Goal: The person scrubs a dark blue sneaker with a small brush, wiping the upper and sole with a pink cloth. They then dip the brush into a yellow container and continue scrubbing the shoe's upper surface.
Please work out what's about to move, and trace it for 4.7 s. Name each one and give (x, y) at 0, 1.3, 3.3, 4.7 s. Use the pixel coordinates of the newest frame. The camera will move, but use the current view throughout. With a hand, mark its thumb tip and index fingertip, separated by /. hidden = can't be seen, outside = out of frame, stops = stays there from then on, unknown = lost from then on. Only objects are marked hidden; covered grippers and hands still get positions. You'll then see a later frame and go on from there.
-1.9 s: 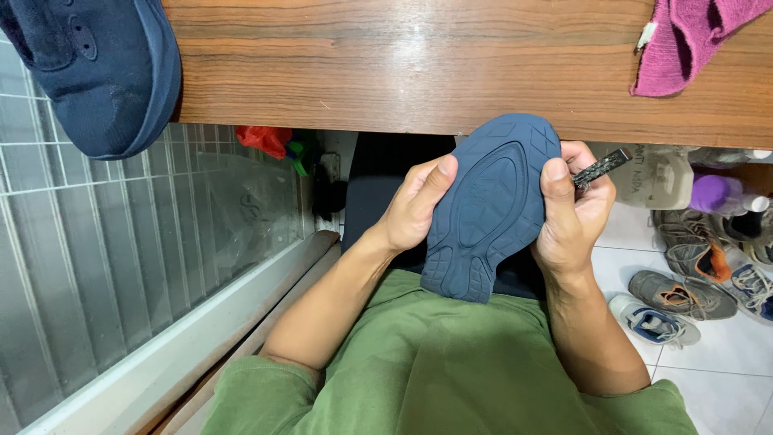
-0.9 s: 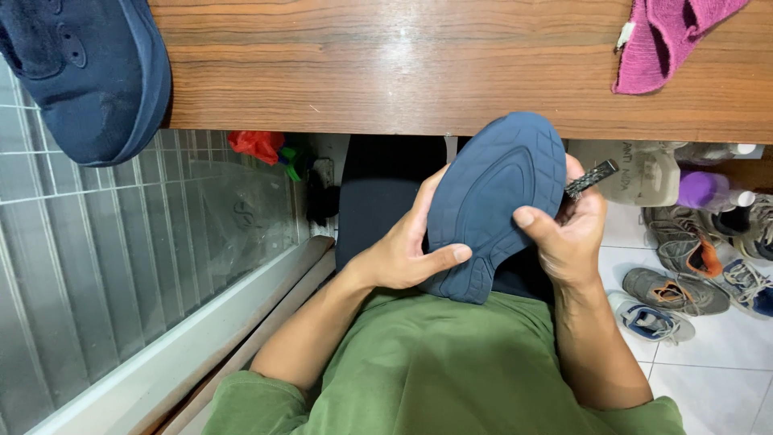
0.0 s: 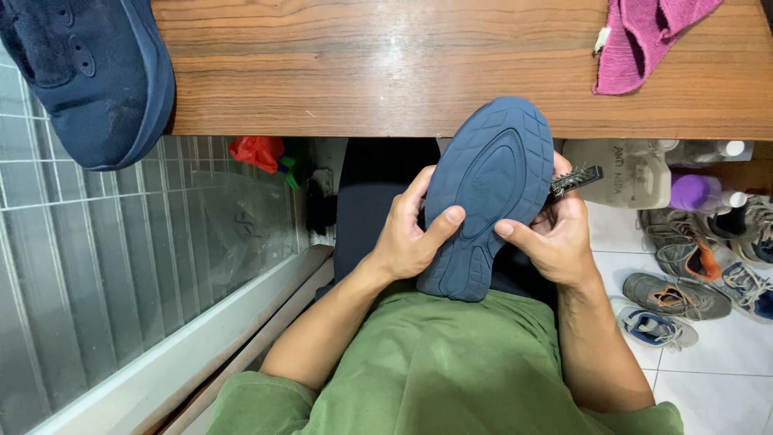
dark blue sneaker: (487, 199) (539, 150) (429, 40) (462, 60)
small black brush with white bristles: (571, 181) (659, 300) outside outside
small black brush with black bristles: hidden outside hidden (709, 129)
left hand: (462, 207)/(464, 172) (383, 232)/(390, 150) (332, 163)/(302, 112) (403, 201)/(333, 145)
right hand: (497, 224)/(537, 146) (573, 234)/(633, 237) unknown

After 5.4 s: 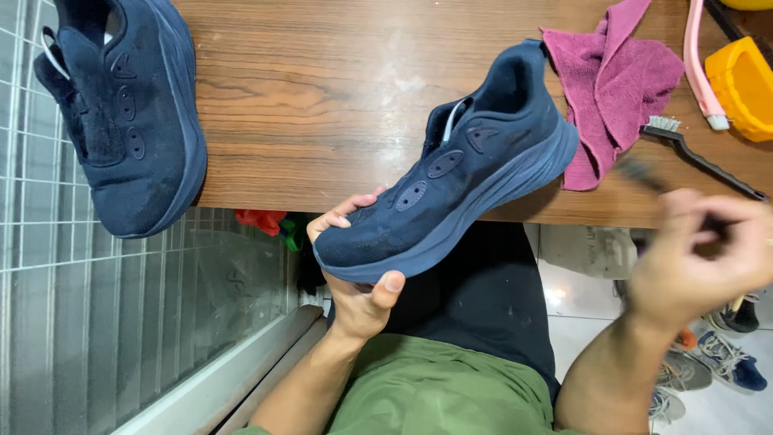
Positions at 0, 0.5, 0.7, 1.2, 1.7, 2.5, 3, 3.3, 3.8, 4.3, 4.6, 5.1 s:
dark blue sneaker: (449, 175) (471, 189) (464, 192) (454, 198) (447, 187) (456, 214) (442, 208) (451, 226) (468, 108) stops
small black brush with black bristles: (682, 203) (586, 290) (661, 178) (544, 248) (649, 216) (530, 242) (582, 175) (690, 144) (515, 234) (516, 222) (501, 222) (520, 222)
left hand: (398, 276)/(350, 227) (445, 323)/(370, 248) (429, 307)/(364, 245) (407, 301)/(350, 242) (340, 221)/(339, 155) (398, 297)/(387, 256) (389, 298)/(386, 271) (374, 299)/(381, 298) (438, 241)/(465, 228) (446, 186)/(420, 145) (433, 182)/(418, 156) (422, 181)/(410, 148)
right hand: (679, 195)/(678, 218) (554, 255)/(569, 257) (639, 172)/(652, 192) (565, 211)/(581, 233) (674, 218)/(655, 230) (519, 220)/(549, 231) (544, 172)/(586, 198) (653, 184)/(665, 118) (477, 190)/(508, 135) (496, 173)/(509, 136) (497, 176)/(508, 138) (504, 172)/(504, 140)

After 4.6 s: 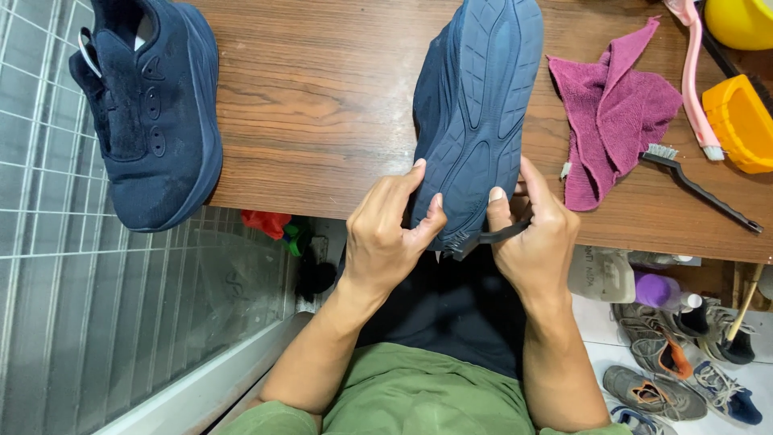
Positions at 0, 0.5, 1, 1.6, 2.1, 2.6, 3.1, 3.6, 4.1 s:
dark blue sneaker: (477, 121) (476, 119) (457, 155) (455, 159) (460, 195) (483, 208) (485, 209) (476, 218) (514, 209)
small black brush with black bristles: (501, 234) (519, 235) (559, 250) (573, 246) (546, 244) (615, 274) (618, 271) (602, 292) (627, 283)
left hand: (438, 192)/(425, 167) (428, 190)/(417, 159) (385, 199)/(393, 167) (414, 260)/(427, 250) (412, 281)/(319, 188) (412, 284)/(360, 200) (398, 300)/(322, 183) (372, 252)/(357, 192) (330, 295)/(361, 225)
right hand: (499, 190)/(511, 155) (506, 186)/(507, 156) (521, 204)/(511, 168) (553, 196)/(597, 142) (520, 209)/(551, 164) (579, 222)/(592, 181) (568, 227)/(580, 214) (553, 248)/(600, 180) (573, 269)/(571, 275)

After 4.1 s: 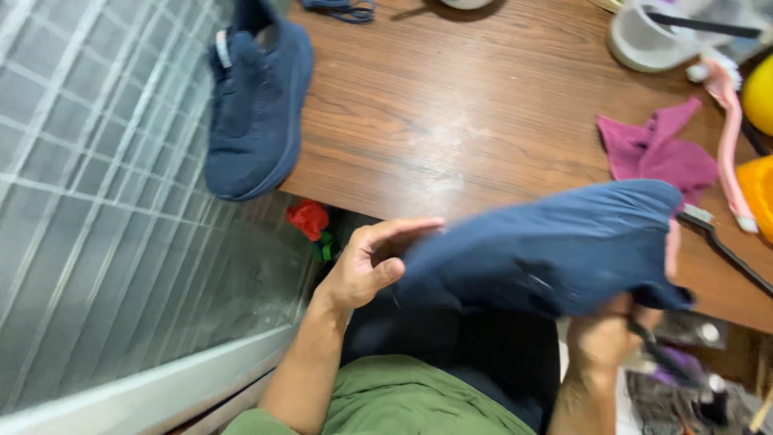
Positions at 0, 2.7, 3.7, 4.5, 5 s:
dark blue sneaker: (543, 254) hidden (402, 300) (453, 229) (475, 161)
small black brush with black bristles: (652, 344) hidden (605, 180) (562, 83) (582, 72)
pink cloth: (655, 155) (655, 155) (646, 151) (380, 84) (380, 84)
left hand: (405, 266)/(432, 218) (239, 71)/(233, 46) (331, 229)/(412, 214) (351, 175)/(421, 150) (390, 166)/(432, 134)

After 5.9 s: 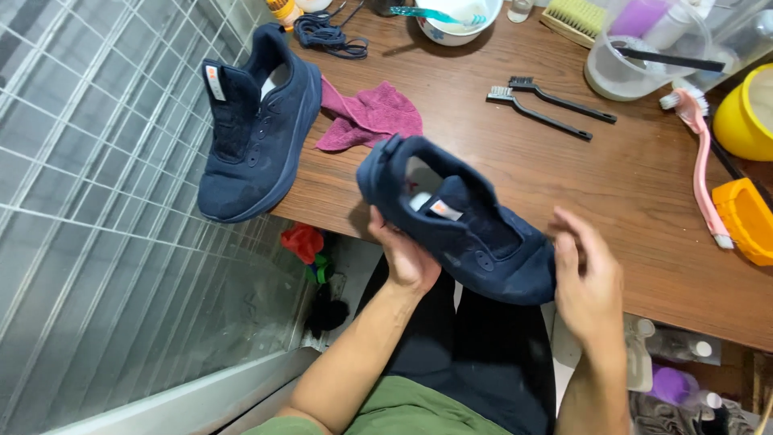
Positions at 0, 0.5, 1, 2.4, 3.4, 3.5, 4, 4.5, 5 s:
dark blue sneaker: (459, 230) (549, 215) (551, 191) (532, 173) (527, 175) (526, 174) stops
orange scrub brush: (746, 220) (746, 220) (746, 220) outside outside outside outside outside outside
left hand: (372, 208)/(413, 179) (471, 216)/(468, 179) (534, 163)/(529, 195) (528, 146)/(574, 174) (521, 151)/(572, 178) (522, 152)/(573, 178) (526, 149)/(573, 176) (526, 151)/(555, 218) (525, 153)/(569, 191)
right hand: (557, 235)/(556, 208) (643, 267)/(658, 236) (654, 210)/(665, 177) outside outside outside outside outside outside

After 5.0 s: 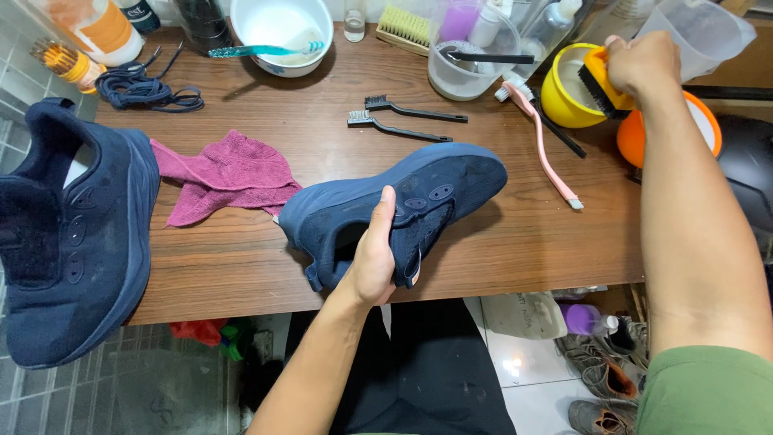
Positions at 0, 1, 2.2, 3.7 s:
orange scrub brush: (604, 82) (649, 123) (616, 83) (629, 91)
right hand: (612, 36)/(622, 69) (639, 73)/(639, 111) (616, 47)/(623, 82) (649, 48)/(639, 79)

